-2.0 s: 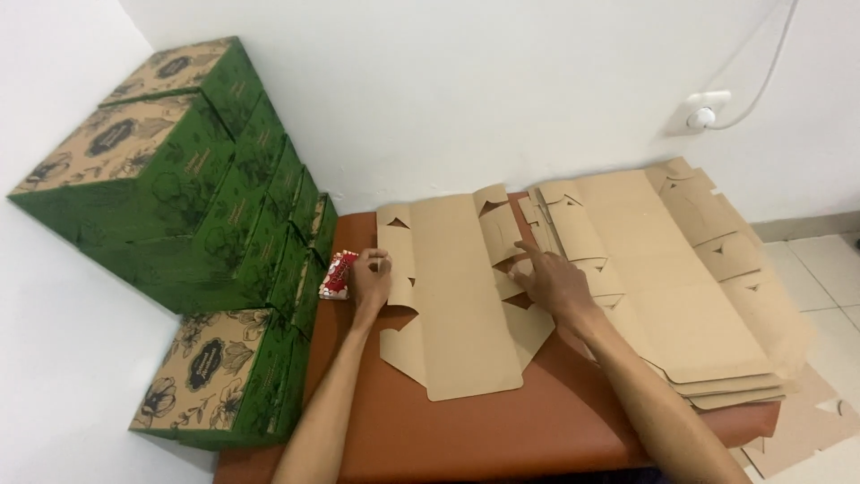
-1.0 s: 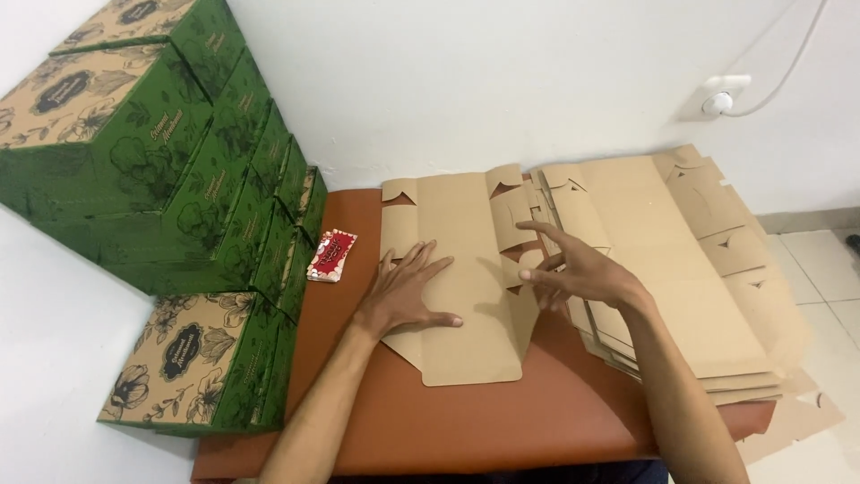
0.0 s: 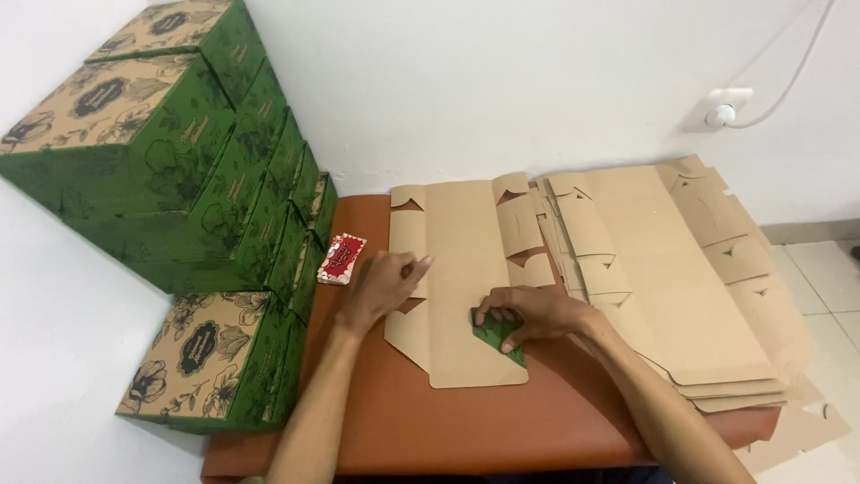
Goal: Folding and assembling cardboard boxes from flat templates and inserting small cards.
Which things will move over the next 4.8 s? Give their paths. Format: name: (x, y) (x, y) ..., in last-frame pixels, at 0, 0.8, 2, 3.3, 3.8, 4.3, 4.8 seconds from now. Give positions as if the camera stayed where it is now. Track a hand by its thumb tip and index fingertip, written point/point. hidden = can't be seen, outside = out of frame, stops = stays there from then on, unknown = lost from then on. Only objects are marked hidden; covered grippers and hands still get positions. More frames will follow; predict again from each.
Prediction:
left hand: (426, 262)/(412, 287) (453, 333)/(456, 310) (465, 332)/(465, 306) (451, 376)/(445, 344) (448, 367)/(441, 337) (465, 349)/(469, 316) (463, 344)/(473, 312)
right hand: (509, 356)/(487, 323) (514, 354)/(495, 324) (483, 337)/(484, 307) (511, 370)/(512, 342) (508, 372)/(514, 343) (511, 279)/(511, 268) (482, 286)/(487, 244)

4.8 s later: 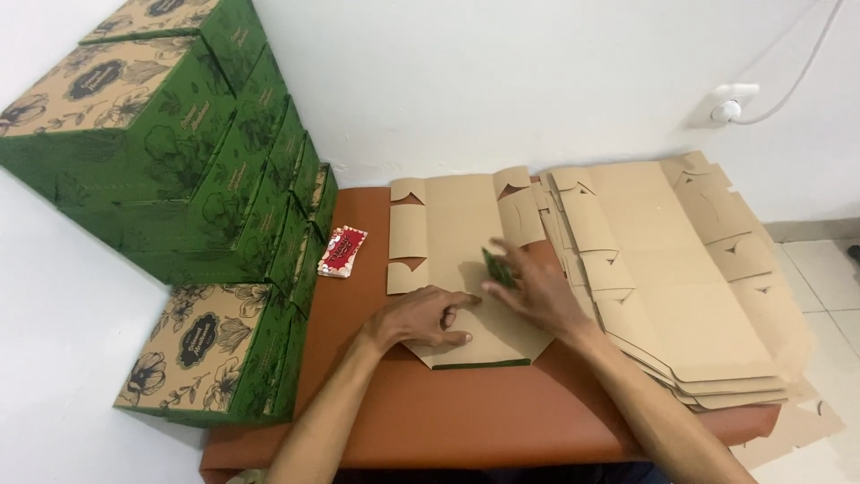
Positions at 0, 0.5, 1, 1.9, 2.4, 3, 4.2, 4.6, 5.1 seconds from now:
cardboard box template with green floral print: (469, 269) (469, 269) (468, 269) (468, 268) (468, 268) (472, 268) (478, 253) (485, 238) (473, 246)
left hand: (463, 339)/(472, 307) (455, 324)/(462, 310) (401, 248)/(398, 244) (454, 298)/(458, 282) (420, 282)/(432, 252) (405, 292)/(417, 274) (427, 278)/(433, 273) (414, 241)/(412, 227) (416, 243)/(405, 237)
right hand: (482, 281)/(488, 238) (485, 293)/(480, 272) (486, 293)/(481, 271) (486, 295)/(482, 273) (529, 271)/(512, 250) (562, 297)/(517, 284) (556, 266)/(542, 262) (562, 223)/(558, 222) (521, 249)/(530, 218)

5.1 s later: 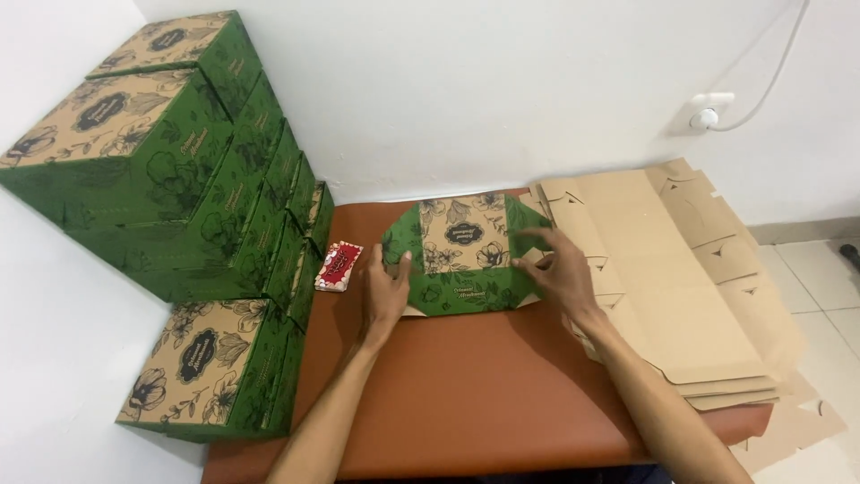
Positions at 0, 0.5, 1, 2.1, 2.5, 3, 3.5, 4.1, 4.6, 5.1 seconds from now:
cardboard box template with green floral print: (465, 255) (461, 269) (459, 268) (461, 269) (463, 270) (462, 268) (462, 263) (471, 282) (470, 297) (466, 298)
left hand: (410, 255)/(399, 250) (422, 265)/(409, 256) (450, 283)/(442, 258) (453, 284)/(442, 257) (451, 277)/(430, 245) (450, 276)/(415, 230) (441, 277)/(403, 219) (416, 292)/(433, 281) (425, 335)/(440, 320) (447, 309)/(438, 308)
right hand: (511, 257)/(519, 227) (483, 269)/(500, 257) (475, 281)/(472, 254) (476, 283)/(471, 257) (482, 278)/(476, 258) (488, 278)/(505, 223) (500, 263)/(517, 213) (516, 285)/(506, 277) (521, 330)/(484, 316) (507, 328)/(477, 305)

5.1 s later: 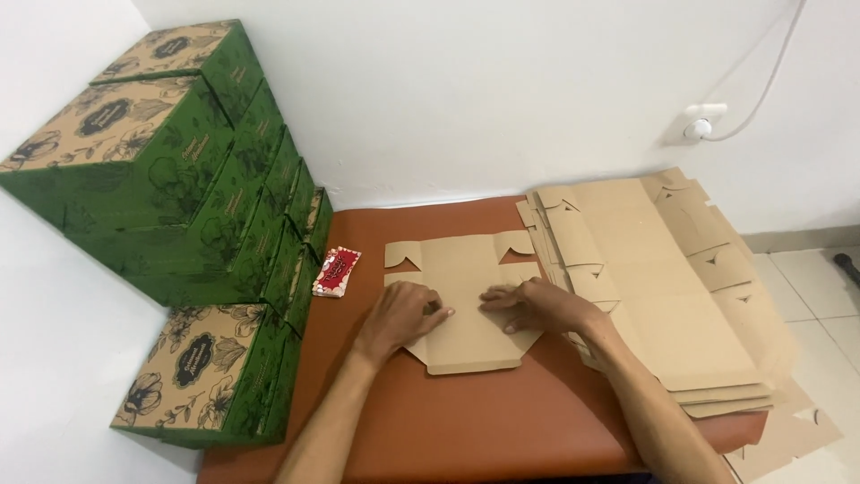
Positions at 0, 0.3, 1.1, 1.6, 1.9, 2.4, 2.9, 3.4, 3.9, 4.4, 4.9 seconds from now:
cardboard box template with green floral print: (465, 301) (456, 306) (465, 334) (458, 329) (461, 297) (463, 282) (461, 282) (462, 281) (461, 269) (456, 262) (457, 258)
left hand: (446, 312)/(437, 311) (443, 319)/(424, 311) (453, 360)/(457, 299) (427, 314)/(461, 293) (433, 287)/(440, 265) (457, 351)/(460, 308) (459, 361)/(462, 307) (457, 370)/(460, 307) (453, 324)/(450, 322) (448, 289)/(447, 277) (458, 299)/(456, 264)
right hand: (505, 331)/(476, 308) (480, 347)/(470, 328) (481, 311)/(471, 303) (484, 312)/(475, 303) (492, 278)/(482, 260) (499, 272)/(494, 237) (523, 264)/(509, 237) (531, 273)/(538, 260) (492, 340)/(494, 312) (487, 289)/(486, 269) (470, 298)/(466, 266)

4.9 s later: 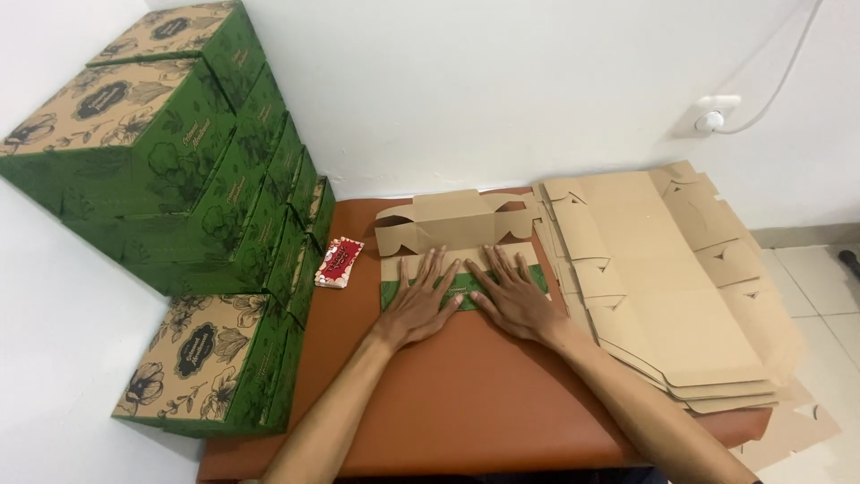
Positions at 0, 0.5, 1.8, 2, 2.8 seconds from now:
cardboard box template with green floral print: (458, 255) (457, 255) (457, 278) stops
left hand: (459, 296)/(457, 261) (460, 298)/(454, 270) (456, 327)/(466, 326) (425, 289)/(425, 304) (463, 335)/(457, 323)
right hand: (471, 295)/(468, 263) (463, 303)/(465, 265) (494, 324)/(488, 308) (493, 341)/(490, 329) (491, 347)/(493, 328)

